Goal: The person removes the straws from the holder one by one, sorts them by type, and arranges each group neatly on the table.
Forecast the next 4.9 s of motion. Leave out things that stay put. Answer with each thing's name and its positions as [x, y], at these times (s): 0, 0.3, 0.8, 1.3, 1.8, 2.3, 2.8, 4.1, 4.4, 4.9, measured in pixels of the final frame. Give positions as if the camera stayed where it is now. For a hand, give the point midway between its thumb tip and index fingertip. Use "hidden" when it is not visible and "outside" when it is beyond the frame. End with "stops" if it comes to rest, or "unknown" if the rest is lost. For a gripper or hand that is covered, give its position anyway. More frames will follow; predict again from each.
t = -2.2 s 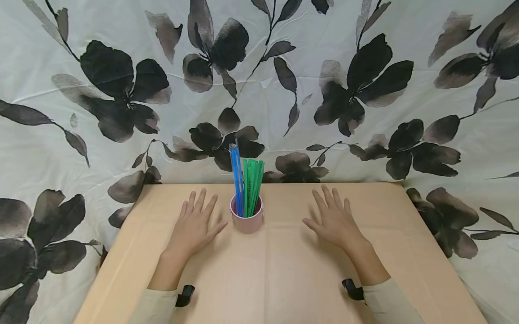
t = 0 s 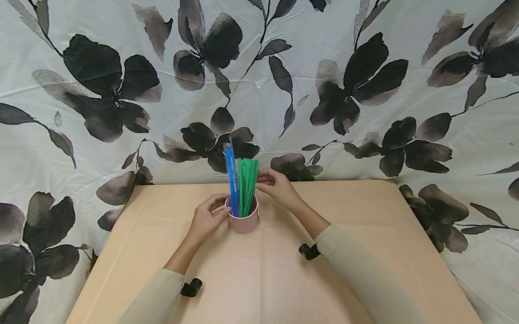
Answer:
green wrapped straw: hidden [254, 183] [255, 186] [260, 179] [273, 160] [290, 156] [291, 181] [274, 217] [273, 220] [272, 221]
right hand: [253, 180] [252, 180] [252, 180] [257, 171] [274, 148] [291, 143] [291, 164] [271, 200] [269, 203] [269, 205]

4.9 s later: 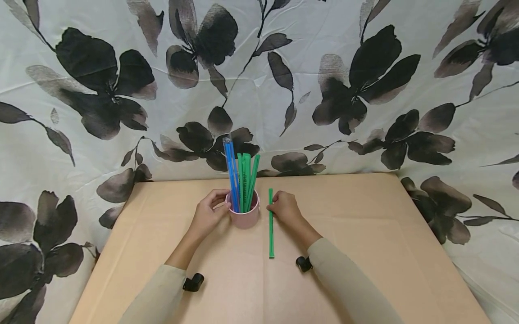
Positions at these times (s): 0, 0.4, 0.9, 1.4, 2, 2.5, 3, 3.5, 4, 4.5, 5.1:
green wrapped straw: [271, 223] [271, 225] [261, 239] stops
green wrapped straw: [254, 180] [254, 180] [254, 180] [254, 180] [251, 188] [256, 181] [258, 176] [276, 163] [286, 186] [282, 216] [272, 243]
left hand: [228, 199] [228, 198] [227, 199] [227, 199] [224, 204] [226, 203] [223, 206] [225, 201] [225, 201] [221, 206] [217, 211]
right hand: [269, 206] [270, 206] [265, 192] [253, 175] [251, 179] [255, 170] [261, 159] [280, 144] [290, 165] [284, 195] [272, 219]

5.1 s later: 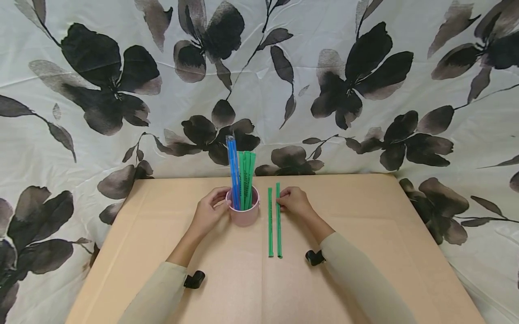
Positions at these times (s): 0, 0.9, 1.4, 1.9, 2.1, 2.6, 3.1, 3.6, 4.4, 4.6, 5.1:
green wrapped straw: hidden hidden hidden hidden hidden [253, 178] [253, 179] [255, 176] [276, 154] [285, 151] [298, 158]
right hand: [277, 200] [277, 204] [278, 201] [276, 193] [270, 185] [251, 167] [250, 169] [252, 165] [275, 134] [285, 131] [298, 137]

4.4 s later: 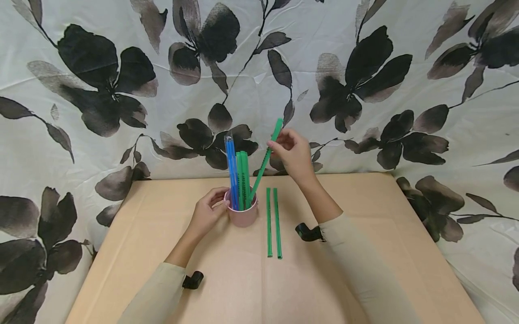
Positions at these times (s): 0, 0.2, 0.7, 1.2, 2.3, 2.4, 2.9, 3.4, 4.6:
green wrapped straw: [266, 159] [276, 157] [291, 165] [296, 186] [290, 221] [290, 222] [290, 226] stops
right hand: [269, 139] [279, 136] [294, 144] [295, 165] [286, 197] [286, 198] [284, 204] [283, 204] [270, 183]

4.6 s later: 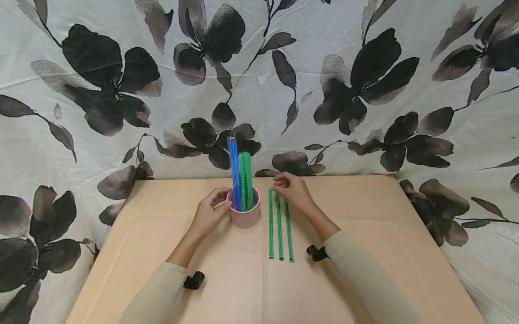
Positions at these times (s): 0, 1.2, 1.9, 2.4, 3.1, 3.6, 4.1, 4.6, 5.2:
green wrapped straw: hidden [249, 182] [250, 180] [251, 177] [254, 173] [251, 178] [254, 176] [261, 160] [291, 186]
right hand: [272, 184] [247, 170] [250, 169] [250, 164] [253, 158] [254, 165] [257, 164] [271, 141] [295, 163]

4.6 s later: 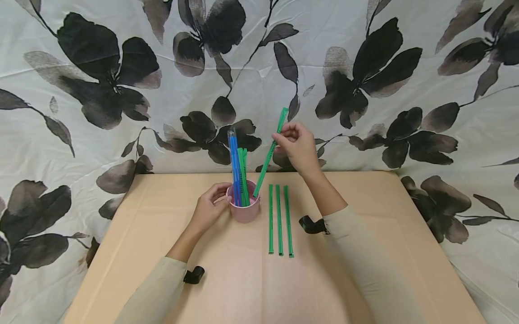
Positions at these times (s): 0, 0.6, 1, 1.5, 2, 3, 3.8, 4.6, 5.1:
green wrapped straw: [270, 153] [298, 177] [301, 199] [299, 219] stops
green wrapped straw: hidden hidden hidden hidden hidden hidden [245, 175] [243, 178] [254, 168]
right hand: [276, 133] [298, 155] [300, 179] [296, 198] [293, 201] [285, 185] [245, 168] [242, 171] [252, 159]

